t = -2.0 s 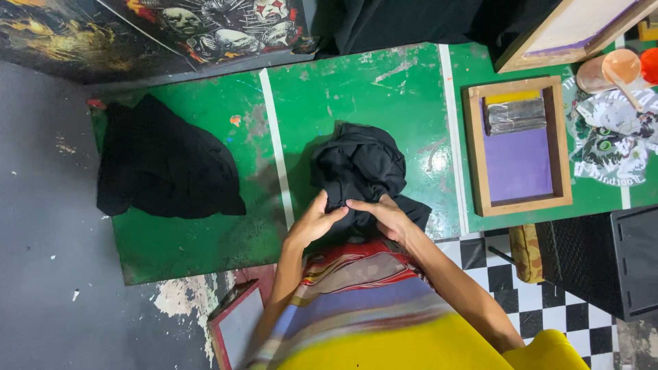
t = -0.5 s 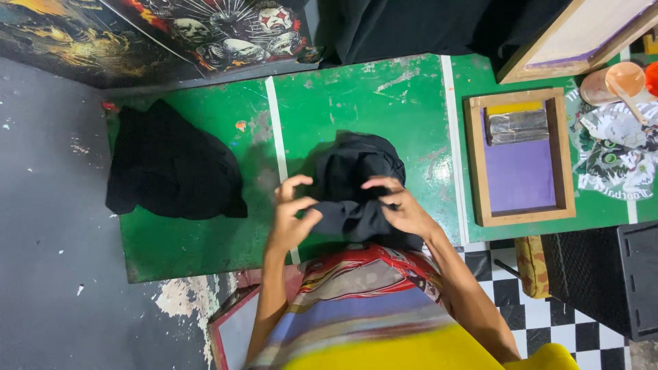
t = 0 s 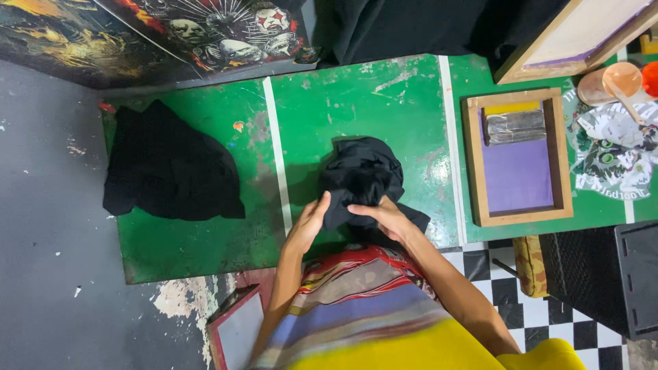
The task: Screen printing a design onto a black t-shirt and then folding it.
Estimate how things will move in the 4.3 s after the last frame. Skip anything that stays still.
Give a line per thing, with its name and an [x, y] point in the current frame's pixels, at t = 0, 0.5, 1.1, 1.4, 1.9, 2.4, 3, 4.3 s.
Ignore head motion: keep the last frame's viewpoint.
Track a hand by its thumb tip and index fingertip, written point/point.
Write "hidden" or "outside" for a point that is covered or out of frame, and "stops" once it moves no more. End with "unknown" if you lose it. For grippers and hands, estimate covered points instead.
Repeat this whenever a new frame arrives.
black t-shirt: [364, 187] [364, 187] [362, 190] [367, 187] [368, 185] [375, 179] [377, 186] [369, 171]
left hand: [332, 189]/[335, 197] [331, 181]/[332, 192] [331, 201]/[319, 185] [350, 211]/[345, 189] [355, 206]/[342, 189] [352, 203]/[350, 178] [353, 205]/[350, 202] [360, 194]/[366, 190]
right hand: [342, 205]/[353, 192] [349, 191]/[362, 181] [355, 203]/[362, 189] [353, 207]/[357, 193] [353, 211]/[359, 205] [362, 196]/[357, 196] [375, 206]/[372, 203] [369, 174]/[394, 168]

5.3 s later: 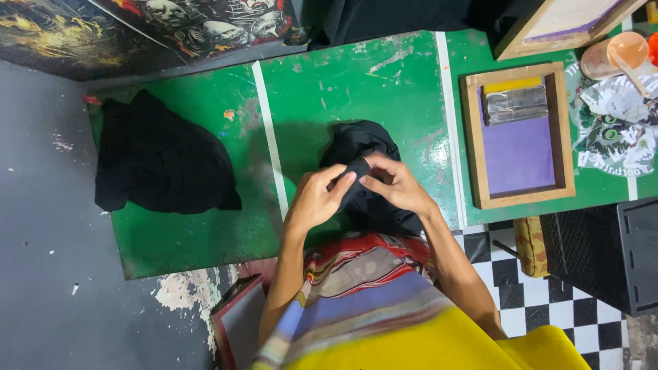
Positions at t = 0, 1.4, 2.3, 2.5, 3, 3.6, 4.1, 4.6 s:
black t-shirt: [365, 173] [351, 168] [350, 170] [348, 165] [335, 183] [350, 158] [348, 166] [344, 160]
left hand: [350, 174]/[353, 178] [369, 204]/[358, 202] [303, 172]/[304, 165] [257, 182]/[256, 179] [231, 172]/[232, 168] [336, 183]/[339, 178] [311, 178]/[319, 176] [332, 184]/[336, 183]
right hand: [363, 182]/[357, 166] [351, 172]/[347, 146] [406, 167]/[413, 160] [429, 151]/[434, 166] [401, 198]/[398, 193] [343, 188]/[338, 179] [364, 195]/[364, 199] [355, 199]/[352, 197]

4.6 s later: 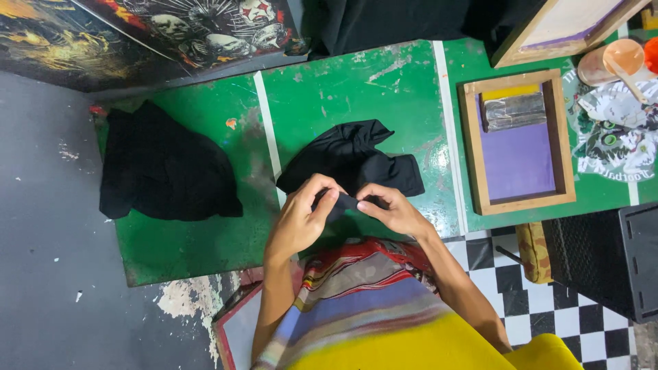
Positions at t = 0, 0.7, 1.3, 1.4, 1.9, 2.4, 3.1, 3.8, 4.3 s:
black t-shirt: [347, 168] [346, 175] [346, 173] [345, 171] [346, 172] [341, 171] [339, 172] [340, 183] [339, 197]
left hand: [335, 190]/[339, 189] [349, 221]/[347, 214] [342, 216]/[333, 202] [355, 221]/[349, 197] [331, 205]/[327, 215] [353, 213]/[348, 184] [358, 214]/[356, 205] [363, 202]/[367, 198] [355, 191]/[356, 189]
right hand: [357, 207]/[354, 204] [359, 216]/[361, 218] [369, 211]/[369, 213] [363, 210]/[362, 212] [366, 211]/[369, 214] [354, 207]/[355, 208] [365, 204]/[363, 194] [367, 192]/[368, 185] [368, 186]/[368, 183]

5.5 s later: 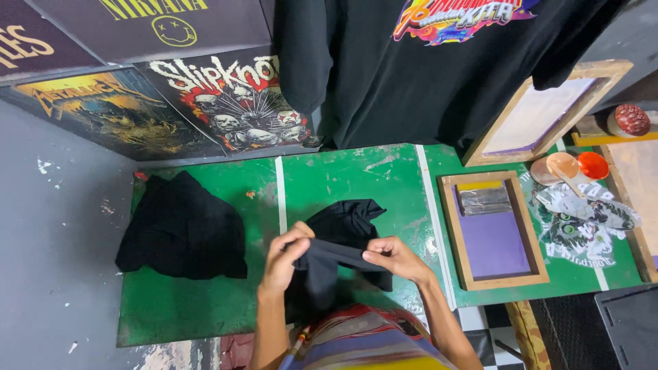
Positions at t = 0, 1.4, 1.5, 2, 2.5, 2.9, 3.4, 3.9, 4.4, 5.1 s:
left hand: [313, 242]/[313, 251] [347, 282]/[342, 260] [354, 276]/[338, 274] [332, 277]/[332, 263] [339, 280]/[322, 284] [351, 278]/[331, 284] [326, 282]/[302, 290] [341, 279]/[320, 285] [355, 279]/[331, 283] [324, 272]/[296, 279]
right hand: [363, 254]/[371, 262] [351, 271]/[355, 274] [346, 269]/[350, 273] [353, 273]/[359, 277] [386, 244]/[385, 249] [353, 281]/[347, 250] [390, 238]/[389, 238] [353, 268]/[357, 268] [355, 283]/[353, 250] [401, 225]/[402, 219]

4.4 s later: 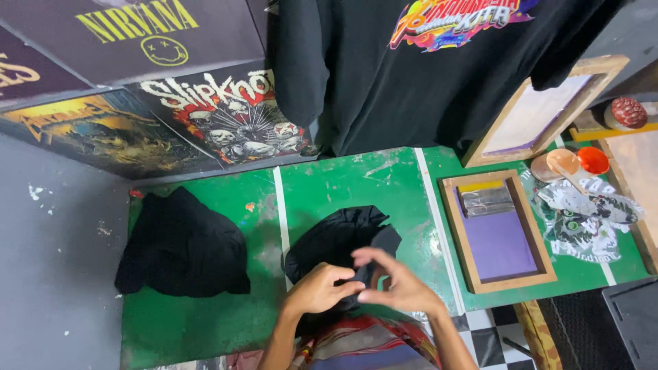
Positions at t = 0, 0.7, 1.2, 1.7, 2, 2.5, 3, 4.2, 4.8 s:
black t-shirt: [339, 253] [343, 257] [343, 257] [345, 252] [344, 249] [354, 256] [351, 245] [349, 247] [352, 258]
left hand: [360, 286]/[336, 290] [330, 279]/[301, 287] [348, 287]/[323, 290] [347, 281]/[337, 288] [357, 278]/[352, 287] [340, 282]/[334, 289] [365, 279]/[371, 273] [368, 274]/[366, 263] [381, 271]/[379, 262]
right hand: [361, 289]/[358, 256] [406, 230]/[406, 224] [392, 240]/[394, 241] [383, 263]/[380, 237] [356, 287]/[353, 278] [416, 251]/[422, 256] [364, 285]/[354, 269] [377, 263]/[365, 257] [393, 243]/[394, 239]

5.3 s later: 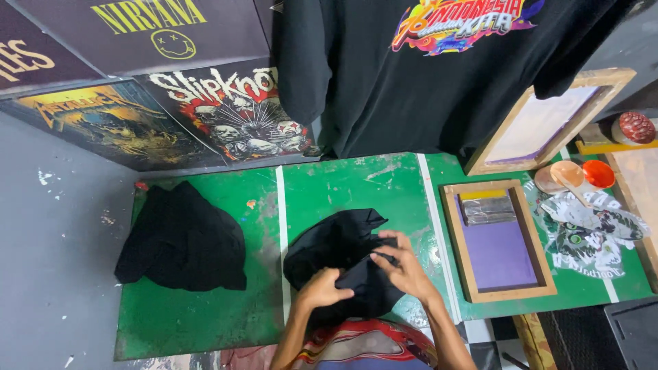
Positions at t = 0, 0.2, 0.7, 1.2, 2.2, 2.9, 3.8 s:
black t-shirt: [344, 262] [346, 260] [339, 261] [336, 257] [335, 268] [329, 266] [329, 261]
left hand: [355, 291]/[347, 283] [363, 286]/[351, 282] [299, 256]/[292, 254] [347, 295]/[340, 293] [306, 261]/[287, 278] [350, 260]/[350, 259] [358, 277]/[356, 281]
right hand: [374, 258]/[370, 255] [391, 242]/[386, 241] [406, 238]/[406, 239] [346, 293]/[344, 288] [363, 269]/[361, 265] [356, 259]/[347, 249] [363, 274]/[362, 277]

